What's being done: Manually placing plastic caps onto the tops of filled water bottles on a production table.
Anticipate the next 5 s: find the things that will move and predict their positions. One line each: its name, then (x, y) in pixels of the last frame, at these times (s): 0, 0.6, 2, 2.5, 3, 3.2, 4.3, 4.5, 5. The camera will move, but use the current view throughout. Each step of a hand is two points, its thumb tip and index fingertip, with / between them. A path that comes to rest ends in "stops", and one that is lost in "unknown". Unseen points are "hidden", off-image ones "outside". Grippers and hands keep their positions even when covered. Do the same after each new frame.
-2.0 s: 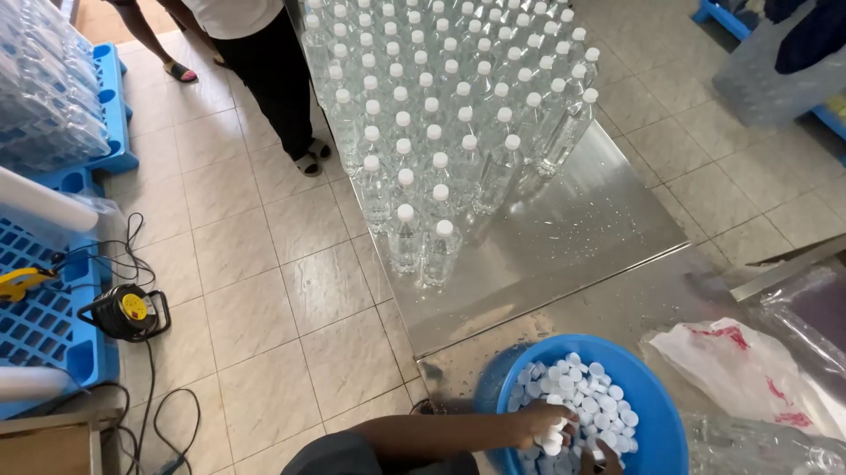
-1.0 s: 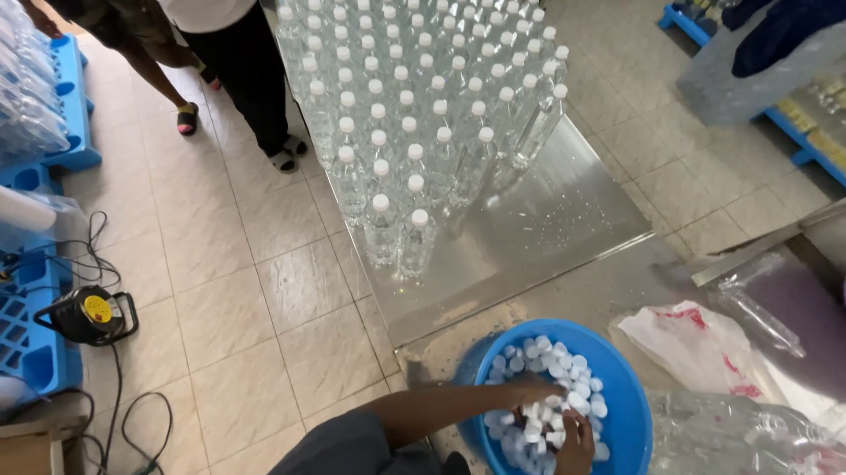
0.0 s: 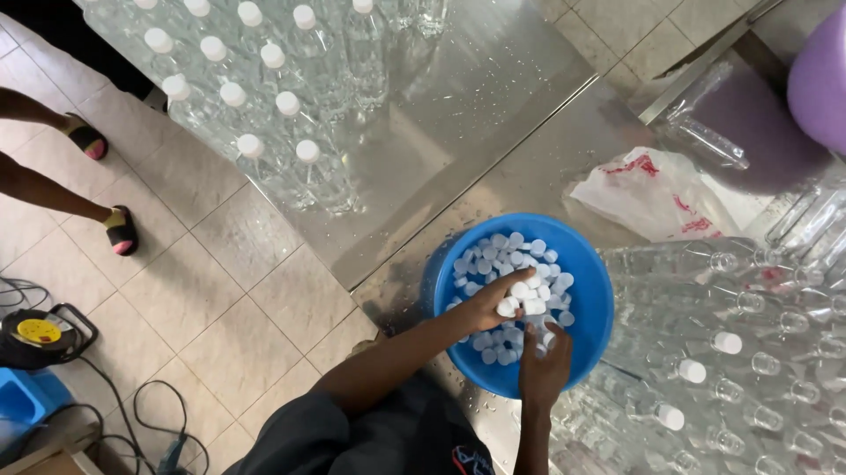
handful of white bottle caps: (525, 297) (529, 318) (527, 306) (527, 305) (527, 315) (529, 310) (522, 295) (520, 293) (510, 297)
white bottle cap: hidden hidden hidden hidden (567, 298) (591, 300) (726, 279) (734, 282) (760, 292)
left hand: (534, 271)/(541, 276) (548, 294)/(549, 300) (543, 280)/(548, 282) (544, 278)/(549, 283) (548, 288)/(559, 299) (548, 288)/(562, 295) (535, 274)/(548, 279) (537, 266)/(549, 281) (523, 272)/(537, 278)
right hand: (531, 328)/(549, 324) (557, 331)/(573, 315) (739, 253)/(726, 254) (738, 259)/(728, 255) (555, 295)/(557, 285) (585, 303)/(592, 287) (734, 276)/(723, 268) (725, 256)/(767, 245) (544, 278)/(553, 279)

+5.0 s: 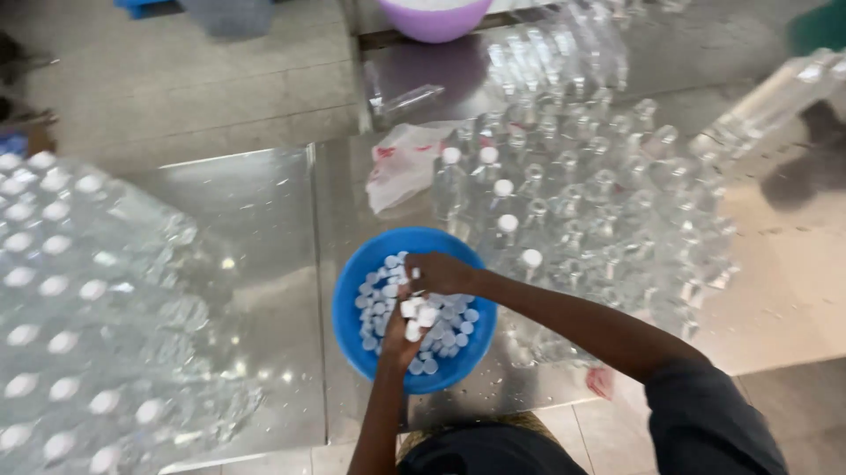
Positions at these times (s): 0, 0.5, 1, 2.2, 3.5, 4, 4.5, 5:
handful of white bottle caps: (418, 317) (408, 311) (402, 310) (426, 307) (426, 306) (427, 310) (436, 316) (427, 324)
white bottle cap: (415, 273) (468, 126) (486, 108) (476, 116) stops
white bottle cap: hidden hidden hidden hidden hidden hidden (445, 298) (551, 147)
left hand: (402, 295)/(418, 285) (383, 288)/(405, 283) (388, 289)/(397, 284) (412, 279)/(425, 278) (416, 283)/(427, 279) (413, 288)/(423, 285) (431, 289)/(442, 287) (414, 304)/(425, 304)
right hand: (399, 288)/(410, 281) (461, 133)/(461, 111) (474, 114)/(477, 108) (417, 287)/(411, 265) (547, 189)/(544, 187) (550, 192)/(546, 192) (444, 287)/(440, 283) (548, 133)/(542, 141)

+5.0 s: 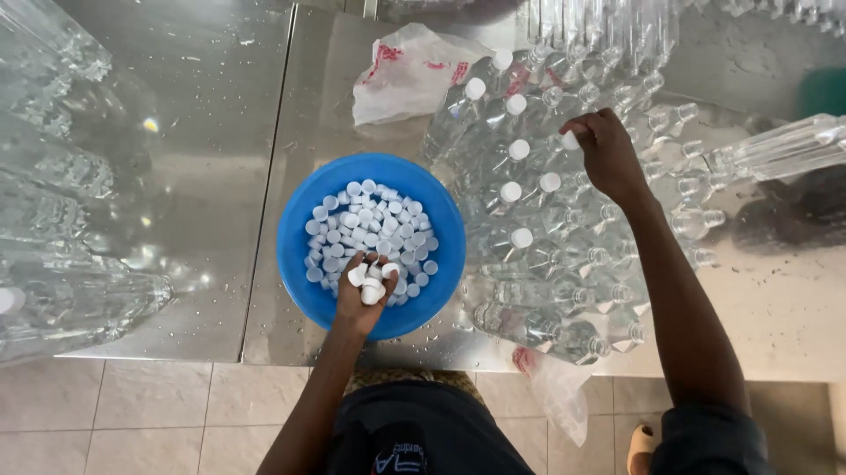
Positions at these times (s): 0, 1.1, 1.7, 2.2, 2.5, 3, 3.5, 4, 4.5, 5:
handful of white bottle caps: (371, 280) (377, 283) (376, 288) (373, 291) (369, 290) (372, 288) (371, 289) (411, 264) (398, 272) (377, 291)
white bottle cap: (571, 139) (559, 143) (552, 146) stops
white bottle cap: hidden hidden hidden (402, 272) (411, 243) (549, 100) stops
white bottle cap: hidden hidden hidden hidden hidden hidden hidden hidden (463, 150) (532, 57)
left hand: (363, 255)/(375, 257) (355, 260)/(373, 258) (367, 260)/(380, 273) (371, 260)/(376, 278) (361, 261)/(368, 272) (355, 261)/(373, 266) (357, 260)/(372, 265) (395, 229)/(414, 242) (379, 244)/(392, 245) (370, 263)/(375, 253)
right hand: (576, 122)/(565, 127) (564, 131)/(552, 140) (401, 264)/(403, 246) (395, 256)/(393, 255) (406, 251)/(400, 245) (540, 116)/(540, 88) (551, 90)/(536, 99) (453, 212)/(445, 196) (478, 155)/(466, 145) (537, 49)/(527, 54)

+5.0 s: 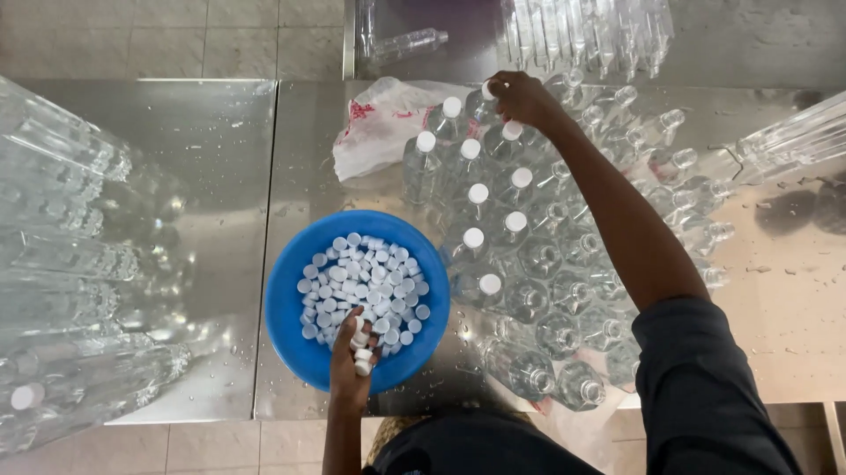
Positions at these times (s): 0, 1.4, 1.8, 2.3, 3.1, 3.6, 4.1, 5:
handful of white bottle caps: (362, 347) (373, 374) (380, 376) (484, 422) (509, 447) (504, 464) (518, 469) (344, 401)
white bottle cap: hidden hidden hidden hidden (611, 413) (598, 401) (597, 416) (597, 416)
white bottle cap: hidden hidden hidden hidden hidden hidden (553, 454) (585, 311)
left hand: (350, 321)/(360, 308) (381, 354)/(384, 342) (376, 349)/(396, 335) (499, 392)/(510, 376) (517, 415)/(517, 397) (519, 427)/(513, 422) (544, 463)/(538, 394) (307, 377)/(334, 361)
right hand: (491, 83)/(487, 87) (528, 404)/(524, 373) (536, 402)/(524, 383) (538, 390)/(531, 377) (600, 419)/(590, 390) (592, 391)/(585, 385) (589, 397)/(568, 349) (585, 318)/(576, 293)

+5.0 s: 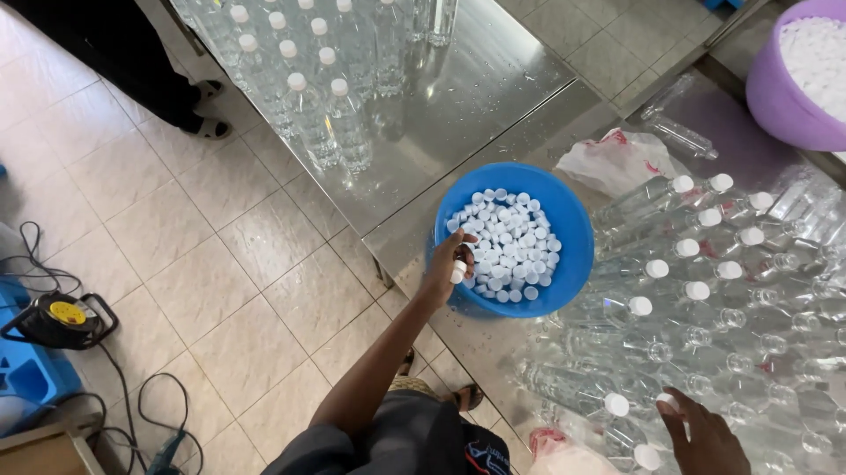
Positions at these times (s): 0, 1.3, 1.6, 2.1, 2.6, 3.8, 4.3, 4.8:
handful of white bottle caps: (459, 270) (499, 257) hidden hidden hidden hidden hidden hidden
white bottle cap: (668, 402) (660, 395) (662, 385) stops
white bottle cap: hidden hidden (556, 316) (627, 340) hidden hidden hidden hidden
white bottle cap: hidden hidden hidden hidden hidden (694, 331) (683, 346) (665, 347)
left hand: (461, 230)/(477, 242) (504, 254)/(509, 236) (563, 296)/(572, 287) (489, 273)/(502, 259) (488, 240)/(488, 238) (682, 347)/(691, 306) (607, 291)/(612, 269) (496, 221)/(481, 191)
right hand: (664, 407)/(667, 388) (665, 388)/(672, 376) (555, 336)/(566, 307) (617, 347)/(632, 324) (730, 350)/(735, 342) (686, 344)/(696, 322) (671, 343)/(667, 328) (659, 347)/(644, 342)

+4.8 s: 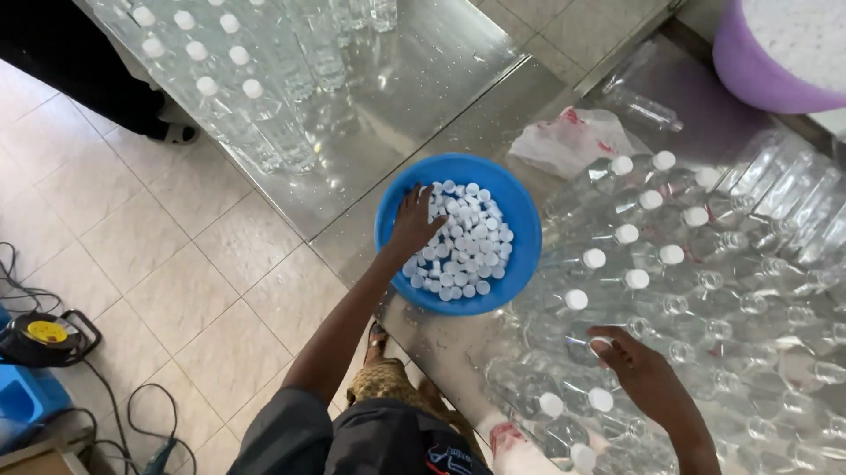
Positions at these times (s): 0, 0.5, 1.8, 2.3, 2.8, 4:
white bottle cap: (600, 346) (603, 343) (573, 312) stops
handful of white bottle caps: hidden hidden hidden (442, 222) (437, 215) (482, 274)
left hand: (447, 216)/(431, 185) (486, 240)/(480, 216) (478, 223)/(475, 228) (459, 197)/(460, 214) (458, 224)/(449, 225) (509, 237)/(519, 274)
right hand: (601, 344)/(590, 338) (610, 345)/(611, 337) (480, 225)/(473, 214) (467, 211)/(468, 206) (523, 265)/(552, 250) (555, 265)/(574, 242)

